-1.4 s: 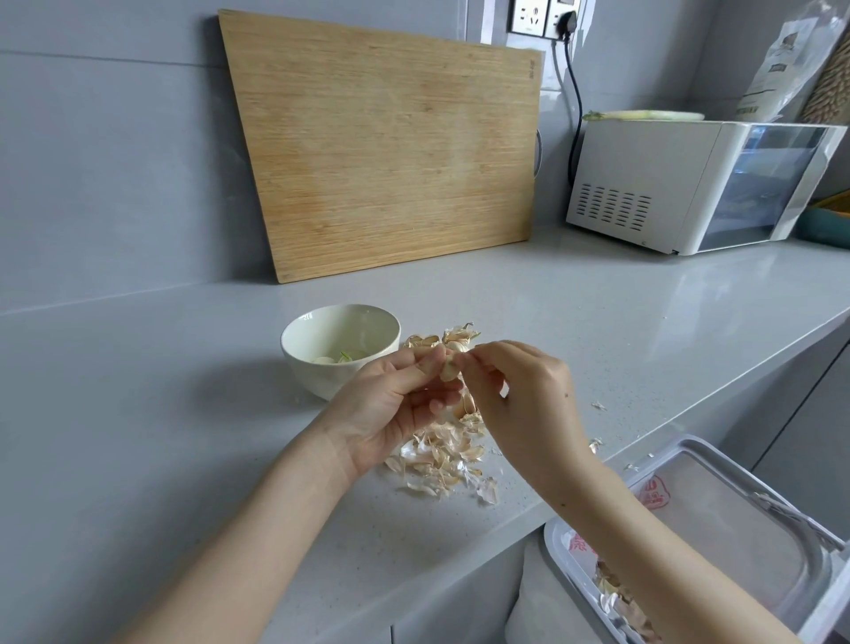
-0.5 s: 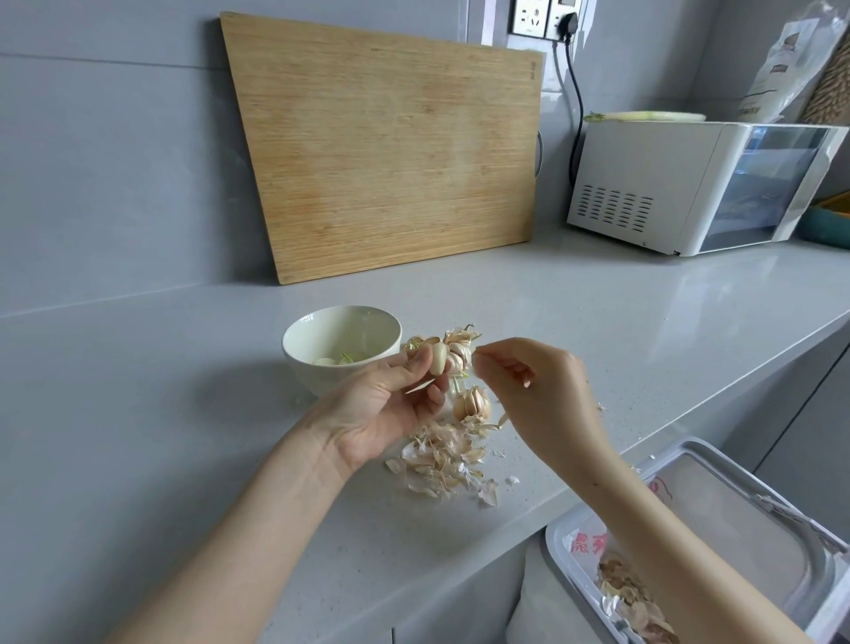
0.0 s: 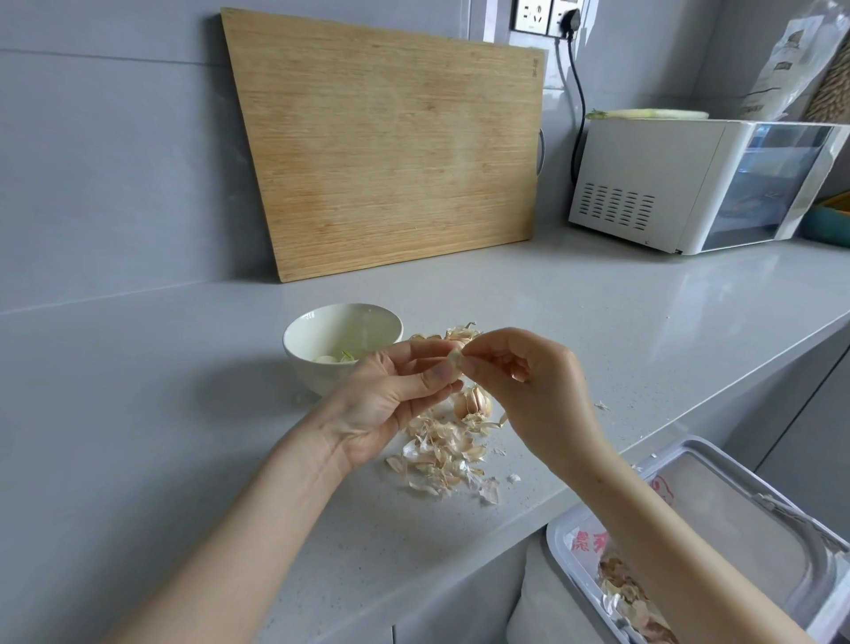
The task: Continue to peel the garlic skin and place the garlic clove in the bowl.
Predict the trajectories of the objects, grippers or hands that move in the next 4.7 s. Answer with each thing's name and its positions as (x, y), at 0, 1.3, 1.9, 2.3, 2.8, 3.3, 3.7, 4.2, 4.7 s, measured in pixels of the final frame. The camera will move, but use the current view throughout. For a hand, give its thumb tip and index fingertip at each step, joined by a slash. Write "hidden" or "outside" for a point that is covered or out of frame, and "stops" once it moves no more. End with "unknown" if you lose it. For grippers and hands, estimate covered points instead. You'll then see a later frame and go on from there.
left hand: (452, 376)/(461, 352) (459, 386)/(457, 362) (456, 391)/(456, 366) (457, 386)/(459, 366) (455, 389)/(452, 367) (456, 385)/(454, 368) (458, 387)/(454, 366) (461, 389)/(460, 362) (448, 365)/(454, 356)
right hand: (457, 359)/(456, 356) (463, 371)/(450, 392) (460, 371)/(446, 393) (463, 375)/(448, 399) (462, 378)/(444, 404) (465, 378)/(446, 396) (467, 385)/(461, 404) (485, 355)/(463, 390) (463, 372)/(453, 357)

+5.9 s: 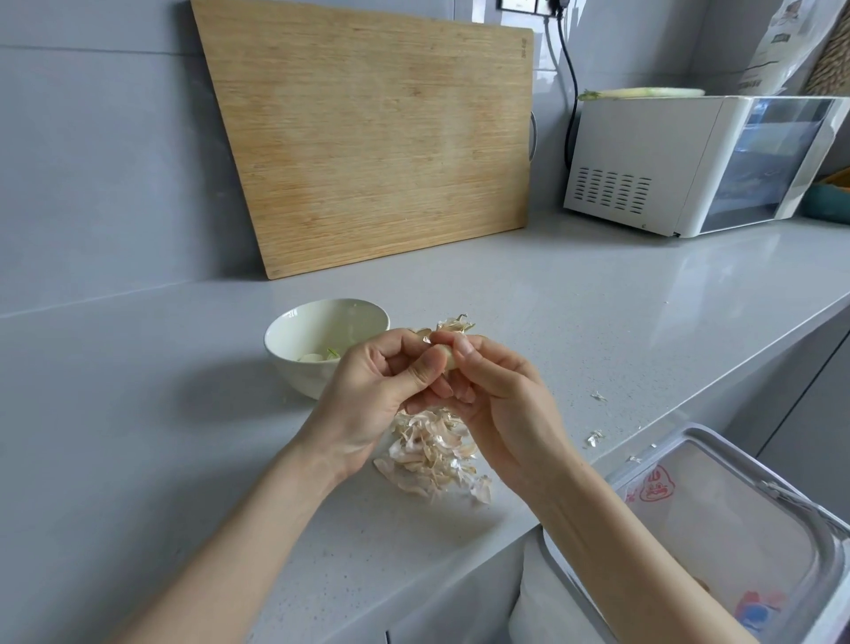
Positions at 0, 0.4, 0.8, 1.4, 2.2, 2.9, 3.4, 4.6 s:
small garlic clove: (445, 357) (441, 370) (445, 380) (445, 374) (438, 361) (443, 377) (442, 372) (441, 362)
left hand: (445, 361)/(443, 370) (448, 364)/(444, 381) (456, 378)/(447, 391) (461, 391)/(455, 376) (451, 386)/(445, 357) (444, 397)/(451, 367) (455, 395)/(458, 365) (451, 387)/(445, 355)
right hand: (445, 343)/(423, 345) (441, 357)/(459, 375) (443, 357)/(462, 389) (463, 364)/(456, 360) (485, 360)/(485, 380) (448, 381)/(452, 372) (456, 377)/(462, 390) (471, 371)/(472, 386)

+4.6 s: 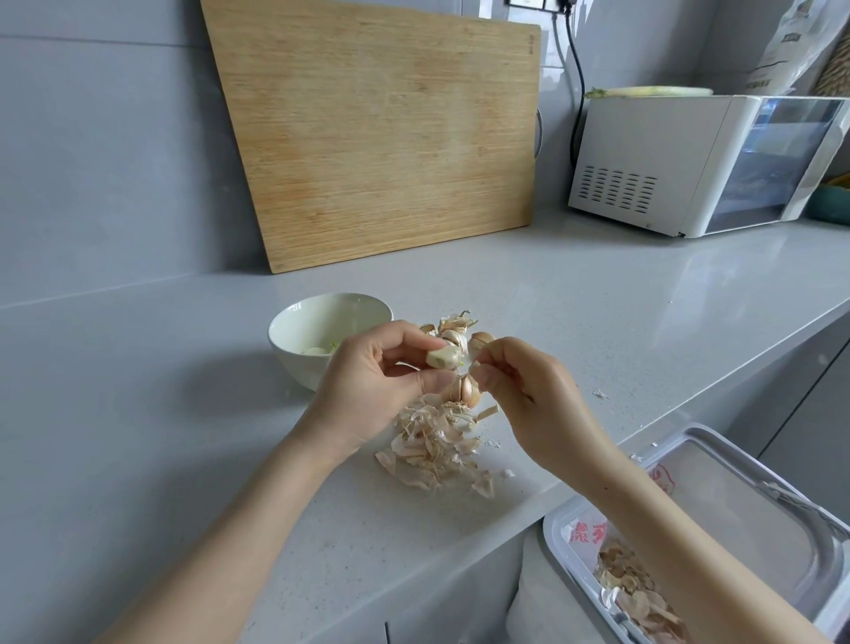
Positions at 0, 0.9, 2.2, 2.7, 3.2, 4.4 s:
small garlic clove: (444, 357) (445, 364) (427, 341) (341, 324) hidden hidden
unpeeled garlic bulb piece: (464, 390) (464, 390) (464, 390) (464, 390) (445, 371) hidden
left hand: (454, 382)/(448, 350) (457, 363)/(450, 374) (443, 357)/(433, 340) (348, 326)/(340, 324) (436, 334)/(427, 341) (412, 333)/(427, 349)
right hand: (473, 367)/(474, 382) (445, 358)/(458, 375) (466, 374)/(472, 396) (470, 364)/(462, 356) (449, 388)/(447, 367) (478, 374)/(467, 371)

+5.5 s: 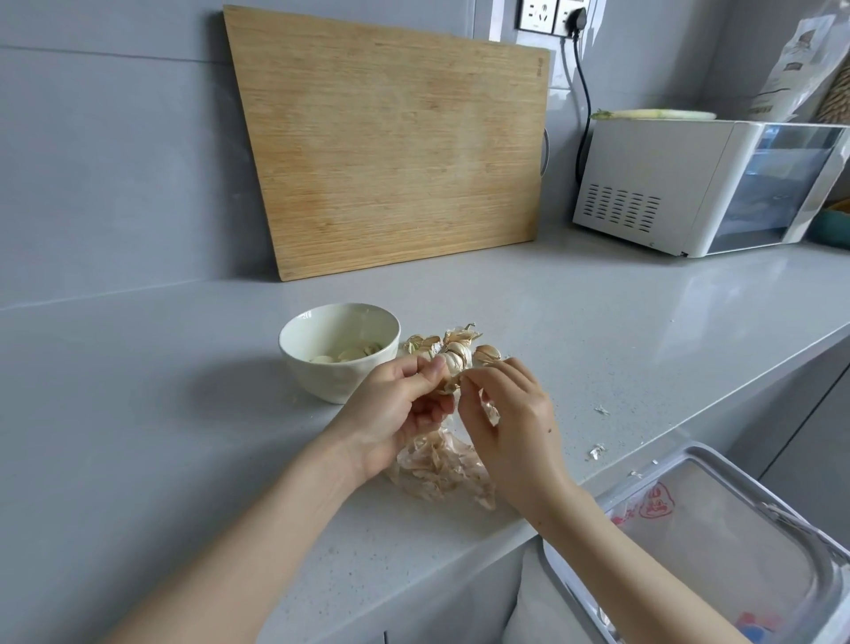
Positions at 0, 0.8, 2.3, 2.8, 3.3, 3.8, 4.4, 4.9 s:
left hand: (448, 361)/(447, 384) (451, 363)/(449, 390) (458, 370)/(459, 398) (458, 372)/(467, 388) (439, 354)/(448, 369) (439, 364)/(452, 364) (444, 374)/(439, 372) (451, 381)/(449, 376)
right hand: (471, 376)/(462, 387) (452, 375)/(437, 376) (458, 361)/(457, 376) (472, 350)/(467, 378) (480, 349)/(471, 369) (446, 377)/(454, 382) (453, 378)/(445, 384) (472, 381)/(468, 390)

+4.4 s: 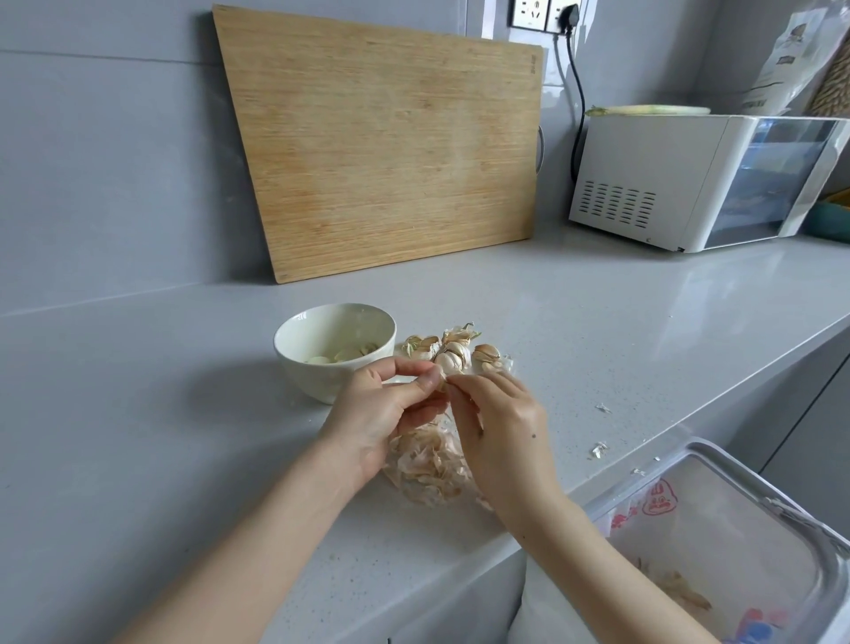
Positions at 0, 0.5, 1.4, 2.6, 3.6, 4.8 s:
left hand: (443, 374)/(439, 372) (451, 381)/(448, 376) (430, 358)/(440, 349) (434, 364)/(445, 361) (447, 380)/(442, 367) (436, 374)/(440, 360)
right hand: (452, 378)/(445, 384) (472, 381)/(468, 390) (463, 378)/(452, 379) (474, 377)/(480, 408) (462, 389)/(457, 399) (497, 377)/(491, 393)

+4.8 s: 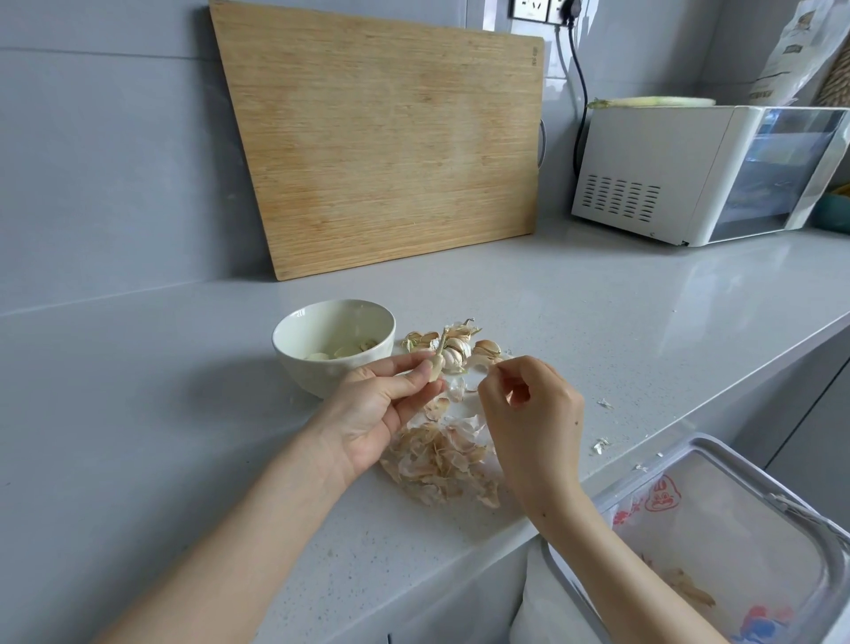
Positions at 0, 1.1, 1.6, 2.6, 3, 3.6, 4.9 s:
garlic clove with long thin tip: (434, 367) (450, 375) (445, 367) (451, 379) (456, 367) (344, 329) (324, 354)
unpeeled garlic bulb piece: hidden hidden hidden hidden hidden (502, 396) (458, 387)
left hand: (435, 371)/(439, 357) (444, 371)/(457, 377) (439, 362)/(457, 368) (453, 381)/(464, 374) (456, 383)/(452, 359) (345, 328)/(340, 320) (456, 388)/(463, 384)
right hand: (497, 373)/(490, 389) (480, 372)/(479, 396) (471, 365)/(456, 360) (458, 367)/(446, 374) (464, 380)/(461, 359) (515, 366)/(513, 357) (457, 377)/(446, 372)

